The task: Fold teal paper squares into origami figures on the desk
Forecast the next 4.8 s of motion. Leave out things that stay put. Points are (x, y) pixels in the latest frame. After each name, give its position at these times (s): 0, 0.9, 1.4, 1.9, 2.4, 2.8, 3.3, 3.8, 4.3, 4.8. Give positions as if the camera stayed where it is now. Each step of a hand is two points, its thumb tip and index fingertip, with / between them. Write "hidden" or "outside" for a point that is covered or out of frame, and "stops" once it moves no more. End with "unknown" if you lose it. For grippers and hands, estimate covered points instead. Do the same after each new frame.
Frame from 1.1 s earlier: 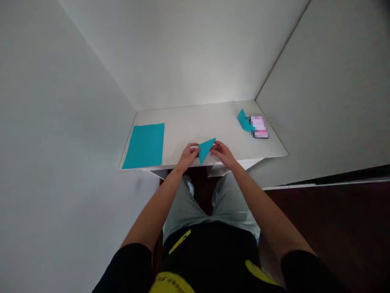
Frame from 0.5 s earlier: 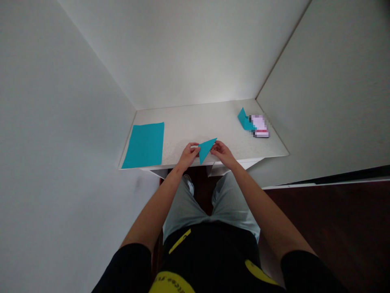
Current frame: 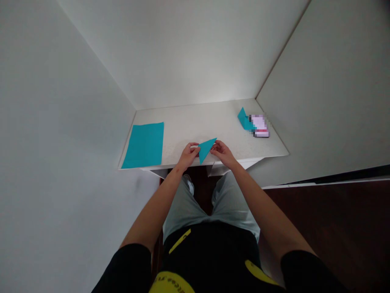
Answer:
teal paper boat: (205, 149) (206, 149) (211, 153) (208, 149) (206, 150) (205, 148) (205, 153) (209, 145) (217, 148) (229, 154)
left hand: (202, 146)/(198, 145) (203, 146)/(199, 146) (205, 149)/(203, 150) (207, 156)/(202, 147) (201, 149)/(203, 145) (205, 154)/(200, 146) (201, 144)/(201, 146) (191, 144)/(188, 143) (213, 156)/(208, 156) (223, 163)/(214, 165)
right hand: (210, 152)/(211, 142) (210, 152)/(210, 143) (208, 153)/(207, 144) (206, 154)/(204, 148) (212, 149)/(209, 148) (207, 152)/(208, 142) (208, 144)/(210, 148) (226, 141)/(227, 143) (222, 152)/(224, 148) (236, 155)/(234, 159)

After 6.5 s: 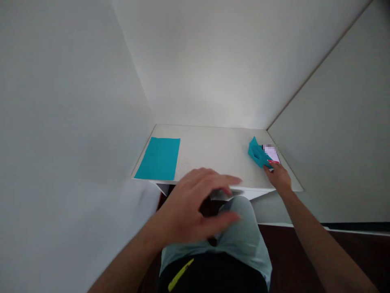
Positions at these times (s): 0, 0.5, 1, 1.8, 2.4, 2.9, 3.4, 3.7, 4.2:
teal paper sheet: (160, 159) (167, 164) (207, 175) (216, 167) (216, 166) (216, 165) (214, 165) (214, 172) (211, 168)
left hand: (209, 203)/(210, 178) (171, 185)/(178, 178) (216, 196)/(216, 180) (206, 171)/(206, 161) (213, 173)/(211, 159) (212, 173)/(207, 158) (209, 171)/(210, 162) (212, 181)/(214, 172) (212, 177)/(212, 169)
right hand: (265, 167)/(266, 165) (235, 182)/(238, 176) (224, 185)/(217, 181) (224, 172)/(222, 163) (209, 168)/(210, 158) (211, 168)/(210, 158) (225, 173)/(223, 162) (224, 189)/(221, 178) (222, 172)/(221, 166)

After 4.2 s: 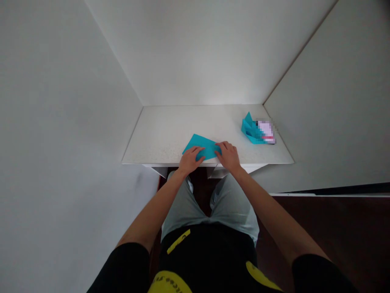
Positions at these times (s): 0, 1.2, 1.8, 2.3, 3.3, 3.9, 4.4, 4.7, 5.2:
teal paper sheet: (203, 148) (209, 154) (208, 155) (205, 159) (208, 158) (208, 156) (207, 156) stops
left hand: (204, 157)/(205, 149) (196, 156)/(205, 154) (201, 156)/(203, 150) (201, 156)/(203, 146) (205, 157)/(208, 146) (207, 165)/(206, 152) (202, 163)/(203, 158) (201, 160)/(202, 154) (205, 164)/(209, 158)
right hand: (214, 151)/(214, 146) (215, 149)/(216, 141) (212, 145)/(216, 138) (212, 156)/(207, 154) (215, 166)/(215, 151) (216, 166)/(215, 156) (216, 161)/(217, 157) (218, 155)/(218, 154) (212, 158)/(207, 151)

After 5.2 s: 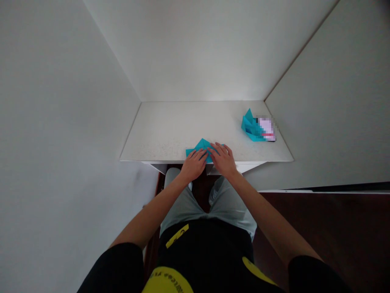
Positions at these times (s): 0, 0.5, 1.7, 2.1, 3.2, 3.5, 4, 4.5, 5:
left hand: (204, 161)/(208, 155) (200, 165)/(200, 150) (191, 152)/(199, 149) (203, 161)/(204, 150) (208, 159)/(212, 156) (207, 159)/(211, 147) (213, 155)/(216, 149) (212, 157)/(211, 156) (213, 156)/(211, 156)
right hand: (211, 156)/(207, 148) (213, 165)/(215, 148) (226, 148)/(220, 147) (211, 159)/(204, 149) (221, 158)/(220, 157) (222, 159)/(220, 152) (222, 160)/(219, 154) (221, 157)/(219, 157) (221, 157)/(220, 155)

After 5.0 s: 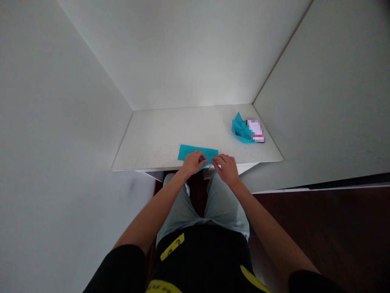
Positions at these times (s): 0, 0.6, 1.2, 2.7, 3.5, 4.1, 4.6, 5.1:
left hand: (206, 160)/(204, 160) (206, 160)/(205, 159) (186, 167)/(191, 163) (189, 160)/(192, 154) (189, 167)/(194, 162) (186, 156)/(187, 152) (188, 160)/(189, 156) (188, 168)/(191, 160)
right hand: (213, 161)/(212, 159) (212, 166)/(207, 159) (212, 160)/(212, 155) (213, 153)/(209, 147) (208, 166)/(205, 154) (212, 156)/(212, 156) (211, 152)/(214, 154) (212, 165)/(210, 156)

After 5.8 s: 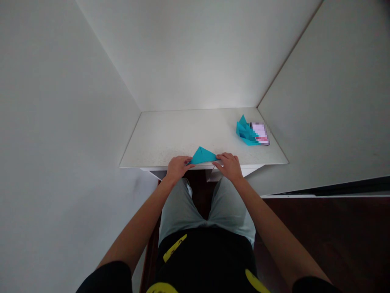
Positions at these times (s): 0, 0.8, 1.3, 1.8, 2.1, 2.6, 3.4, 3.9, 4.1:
teal paper sheet: (202, 156) (205, 152) (207, 152) (208, 151) (209, 151) (204, 155) (204, 154) (207, 154) (208, 155)
left hand: (194, 165)/(193, 161) (192, 160)/(193, 160) (192, 160)/(192, 160) (192, 159)/(192, 161) (194, 162)/(194, 163) (197, 161)/(195, 157) (197, 165)/(197, 153) (201, 160)/(203, 155) (200, 155)/(201, 153)
right hand: (214, 161)/(215, 158) (214, 152)/(216, 150) (215, 153)/(217, 146) (216, 151)/(218, 146) (216, 149)/(218, 147) (213, 150)/(211, 145) (210, 162)/(204, 159) (216, 157)/(213, 154) (216, 153)/(215, 152)

